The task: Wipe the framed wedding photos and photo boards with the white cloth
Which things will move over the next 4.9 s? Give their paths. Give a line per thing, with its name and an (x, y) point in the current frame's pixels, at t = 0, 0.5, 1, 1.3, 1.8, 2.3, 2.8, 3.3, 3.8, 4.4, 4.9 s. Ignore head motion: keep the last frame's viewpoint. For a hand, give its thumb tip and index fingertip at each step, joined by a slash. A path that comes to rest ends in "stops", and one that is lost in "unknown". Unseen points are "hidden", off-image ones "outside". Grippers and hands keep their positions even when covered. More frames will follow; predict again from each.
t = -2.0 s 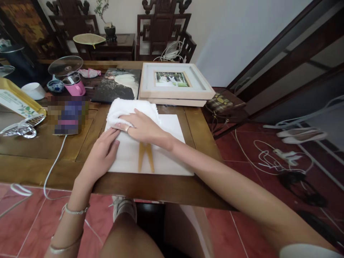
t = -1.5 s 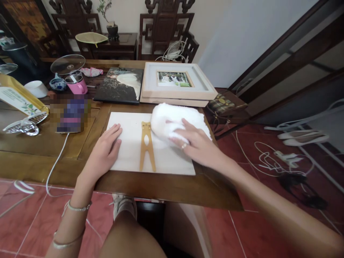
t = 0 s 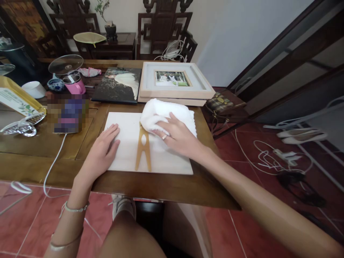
white cloth: (167, 118) (154, 156) (147, 146) (147, 148) (149, 132) (150, 125) (135, 167) (146, 116) (153, 117) (171, 174) (162, 115)
left hand: (120, 140)/(123, 129) (120, 140)/(123, 129) (118, 141)/(123, 128) (118, 141)/(122, 128) (118, 141)/(122, 129) (119, 140)/(121, 127) (99, 130)/(109, 118) (120, 138)/(124, 131) stops
right hand: (155, 132)/(148, 134) (155, 182)/(143, 184) (137, 174)/(128, 171) (139, 177)/(130, 173) (134, 157)/(127, 151) (137, 144)/(131, 140) (135, 203)/(128, 201) (128, 125)/(127, 128) (142, 121)/(140, 127) (178, 207)/(170, 210) (149, 127)/(145, 128)

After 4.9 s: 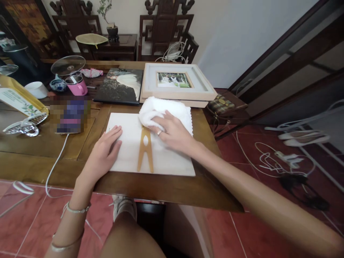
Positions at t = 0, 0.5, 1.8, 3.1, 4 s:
white cloth: (165, 116) (152, 156) (147, 121) (138, 114) (175, 135)
left hand: (122, 141)/(126, 131) (121, 142)/(126, 130) (116, 135)/(117, 122) (122, 142)/(127, 133) (122, 142)/(127, 133)
right hand: (151, 128)/(147, 129) (149, 183)/(138, 182) (131, 139)/(126, 133) (125, 117)/(125, 123) (176, 149)/(173, 156)

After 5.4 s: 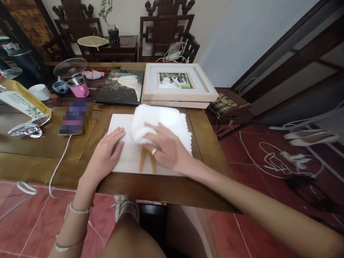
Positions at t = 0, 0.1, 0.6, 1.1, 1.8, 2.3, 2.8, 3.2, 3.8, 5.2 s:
white cloth: (160, 127) (154, 145) (152, 129) (150, 143) (150, 120) (139, 168) (143, 118) (155, 130) (178, 152) (176, 134)
left hand: (124, 142)/(128, 133) (122, 143)/(129, 133) (123, 142)/(129, 133) (121, 142)/(130, 133) (118, 136)/(123, 125) (95, 126)/(113, 119) (125, 141)/(129, 132) (125, 142)/(129, 132) stops
right hand: (145, 143)/(138, 145) (144, 171)/(133, 172) (140, 144)/(134, 147) (138, 170)/(128, 168) (130, 126)/(127, 128) (128, 205)/(119, 206) (125, 119)/(129, 130) unknown

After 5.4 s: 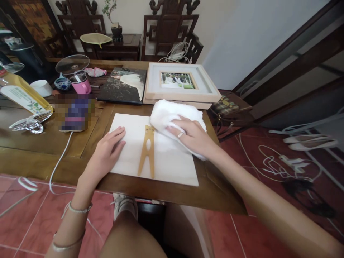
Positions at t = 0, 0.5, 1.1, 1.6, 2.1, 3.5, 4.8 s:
white cloth: (176, 122) (181, 178) (172, 134) (169, 134) (155, 158) (153, 137) (147, 129)
left hand: (125, 142)/(129, 132) (125, 141)/(129, 132) (124, 139)/(128, 130) (124, 139)/(128, 130) (124, 140)/(128, 130) (123, 139)/(128, 131) (116, 132)/(119, 119)
right hand: (167, 129)/(171, 138) (185, 209)/(180, 216) (165, 154)/(157, 157) (162, 150)/(157, 155) (148, 184)/(139, 185) (142, 156)/(136, 157) (132, 153)/(125, 150)

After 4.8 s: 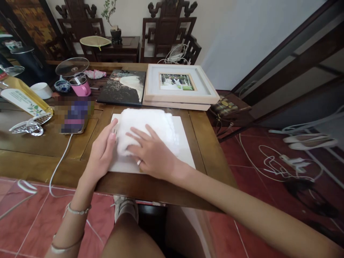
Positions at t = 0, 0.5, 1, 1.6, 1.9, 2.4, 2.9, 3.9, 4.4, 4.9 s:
white cloth: (146, 131) (151, 154) (144, 118) (174, 119) (184, 146) (178, 128) (182, 150) (185, 160) (177, 135) (183, 157)
left hand: (115, 134)/(119, 121) (121, 137)/(127, 130) (126, 141)/(127, 132) stops
right hand: (132, 154)/(125, 151) (151, 179)/(146, 188) (129, 115)/(130, 124) (167, 118)/(175, 128) (181, 164)/(192, 176) (171, 133)/(184, 144) (174, 166)/(183, 181) (175, 173)/(188, 189) (164, 141)/(178, 153) (174, 168)/(190, 180)

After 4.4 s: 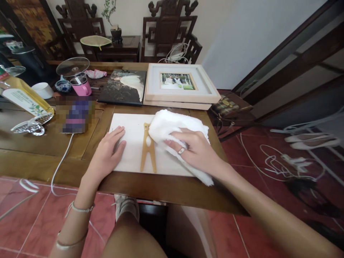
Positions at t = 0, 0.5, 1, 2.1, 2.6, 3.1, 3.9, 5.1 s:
white cloth: (177, 134) (184, 156) (168, 130) (158, 161) (153, 127) (159, 135) (171, 151) (175, 147)
right hand: (165, 140)/(178, 152) (175, 167)/(191, 179) (154, 147)/(152, 149) (140, 189)/(140, 191) (136, 147)/(133, 145) unknown

